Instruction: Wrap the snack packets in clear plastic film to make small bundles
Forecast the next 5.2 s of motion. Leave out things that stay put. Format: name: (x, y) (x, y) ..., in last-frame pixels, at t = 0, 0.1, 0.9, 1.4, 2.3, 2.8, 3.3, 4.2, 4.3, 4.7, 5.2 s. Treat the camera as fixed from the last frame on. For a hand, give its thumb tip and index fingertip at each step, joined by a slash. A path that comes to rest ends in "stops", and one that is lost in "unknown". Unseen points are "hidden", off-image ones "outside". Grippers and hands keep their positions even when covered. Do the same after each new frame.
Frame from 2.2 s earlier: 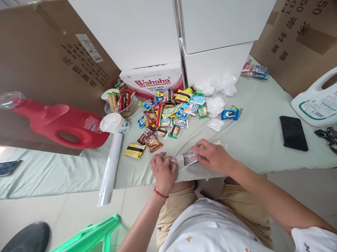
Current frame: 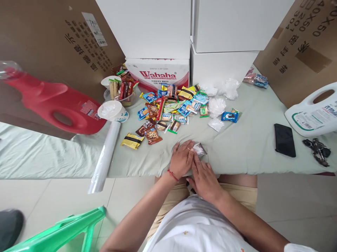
brown snack packet: (199, 150) (198, 150) (193, 155) (195, 162) (247, 155) (256, 74) stops
clear plastic film sheet: (199, 150) (198, 151) (193, 154) (195, 162) (248, 156) (256, 74) stops
clear plastic film sheet: (216, 125) (216, 125) (216, 125) (216, 125) (216, 125) (216, 125) (213, 127) (198, 157) (199, 156) (201, 155) (204, 166)
left hand: (194, 150)/(197, 144) (193, 150)/(196, 144) (193, 161)/(190, 148) (196, 170)/(198, 156) (192, 171)/(193, 166) (171, 162)/(157, 169) (181, 160)/(174, 167) (191, 147)/(191, 149) (191, 147)/(191, 149) (186, 151)/(187, 149) (194, 152)/(192, 162)
right hand: (190, 175)/(189, 155) (190, 180)/(188, 159) (197, 162)/(190, 153) (197, 168)/(190, 163) (246, 146)/(247, 149) (254, 76)/(255, 84) (217, 126)/(217, 127) (214, 165)/(207, 164) (216, 163)/(210, 161) (212, 154)/(212, 155) (214, 159)/(212, 159)

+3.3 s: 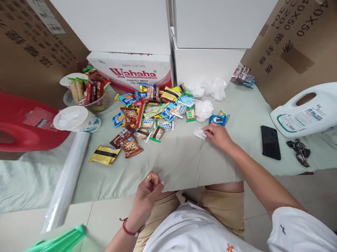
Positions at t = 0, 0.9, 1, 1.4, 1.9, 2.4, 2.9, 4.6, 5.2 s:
clear plastic film sheet: (200, 133) (184, 172) (184, 171) (186, 169) (189, 183) (192, 186) (186, 169) (175, 166) (187, 177)
left hand: (163, 178)/(155, 186) (173, 163)/(174, 164) (173, 163)/(174, 164) (168, 168)/(169, 164) (176, 171)/(176, 179) (176, 168)/(182, 178) (169, 175)/(168, 179) (149, 175)/(147, 176) (188, 195)/(186, 193)
right hand: (204, 133)/(204, 134) (201, 181)/(192, 180) (202, 179)/(196, 176) (197, 171)/(198, 169) (200, 176)/(199, 173) (218, 165)/(207, 158) (197, 174)/(197, 173) (177, 173)/(181, 174) (177, 165)/(180, 165)

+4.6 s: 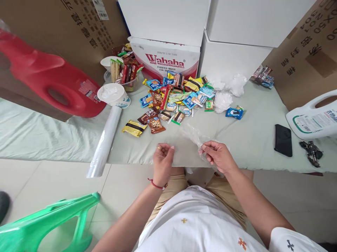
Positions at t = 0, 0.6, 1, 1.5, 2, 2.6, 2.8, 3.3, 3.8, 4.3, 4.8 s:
clear plastic film sheet: (197, 142) (207, 154) (206, 147) (206, 137) (209, 146) (213, 144) (217, 145) (203, 142) (201, 140) stops
light blue cracker packet: (207, 92) (207, 92) (207, 92) (207, 92) (207, 92) (207, 92) (207, 92) (207, 92) (207, 92) (206, 88) (215, 82)
blue cracker packet: (190, 100) (190, 100) (190, 100) (190, 100) (190, 100) (190, 100) (190, 100) (190, 100) (191, 104) (200, 96) (200, 96)
left hand: (176, 145)/(171, 148) (207, 167)/(203, 168) (202, 159)/(199, 163) (203, 151)/(198, 154) (190, 148)/(186, 153) (200, 135)/(200, 128) (197, 143)/(196, 132) (182, 142)/(182, 131) stops
right hand: (201, 146)/(202, 150) (201, 139)/(201, 142) (208, 160)/(207, 151) (206, 159)/(203, 159) (229, 149)/(228, 151) (240, 157)/(237, 160) (250, 156)/(248, 153) (220, 136)/(217, 131) (192, 112)/(188, 106) (204, 85)/(211, 90) (214, 85)/(214, 84)

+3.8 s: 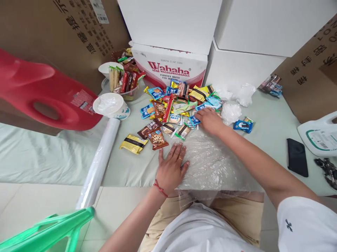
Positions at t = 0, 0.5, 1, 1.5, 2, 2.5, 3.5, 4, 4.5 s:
clear plastic film sheet: (210, 162) (210, 162) (210, 162) (210, 162) (210, 162) (210, 162) (209, 172) (209, 174) (214, 171)
light blue cracker packet: (213, 102) (213, 98) (224, 93) (203, 160) (203, 162) (203, 162) (203, 162) (202, 160) (205, 161)
blue cracker packet: (197, 115) (208, 109) (208, 109) (208, 109) (209, 109) (205, 161) (204, 161) (204, 161) (207, 162)
left hand: (187, 161)/(187, 147) (187, 161)/(187, 148) (187, 162)/(187, 148) (186, 160)/(187, 147) (186, 160)/(187, 147) (186, 160)/(187, 147) (187, 153)/(197, 140) (180, 181)/(195, 173) (195, 170)/(206, 167)
right hand: (198, 124)/(193, 117) (211, 95)/(218, 100) (224, 98)/(223, 95) (208, 163)/(203, 148) (214, 106)/(209, 105) (206, 156)/(201, 157) (206, 151)/(205, 154) (209, 181)/(201, 169) (221, 196)/(214, 188)

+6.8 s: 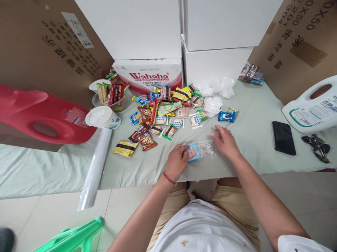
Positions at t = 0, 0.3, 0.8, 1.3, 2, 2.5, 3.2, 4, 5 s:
clear plastic film sheet: (199, 150) (200, 152) (189, 155) (192, 154) (193, 162) (196, 158) (195, 157) (200, 160) (213, 167)
light blue cracker packet: (193, 152) (192, 153) (189, 155) (192, 154) (194, 162) (197, 158) (195, 157) (200, 160) (213, 167)
blue cracker packet: (193, 152) (192, 153) (189, 155) (192, 154) (194, 162) (197, 158) (195, 157) (200, 160) (213, 167)
left hand: (184, 152)/(190, 147) (188, 152)/(186, 143) (188, 153)/(185, 150) (184, 153)/(185, 146) (194, 156)/(190, 153) (186, 150)/(191, 160) (187, 153)/(192, 157) (192, 153)/(200, 163) (215, 164)/(213, 163)
right hand: (210, 136)/(211, 129) (206, 143)/(207, 143) (190, 147)/(192, 151) (189, 160)/(187, 147) (196, 158)/(193, 157) (199, 173)/(190, 168) (201, 155)/(199, 159) (209, 155)/(203, 163) (216, 167)/(212, 161)

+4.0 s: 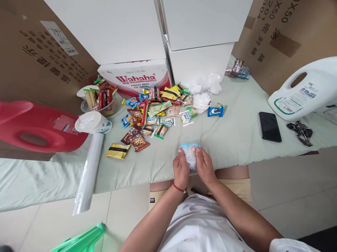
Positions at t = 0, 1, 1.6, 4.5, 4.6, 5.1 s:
clear plastic film sheet: (190, 155) (200, 156) (243, 84) hidden hidden hidden
light blue cracker packet: (190, 155) (202, 160) (244, 85) hidden hidden (235, 72)
blue cracker packet: (190, 155) (202, 160) (244, 85) hidden hidden (235, 72)
left hand: (182, 148)/(191, 158) (203, 156)/(203, 156) (165, 167)/(157, 171) unknown
right hand: (198, 149)/(193, 157) (205, 160)/(203, 155) (251, 75)/(254, 88) unknown

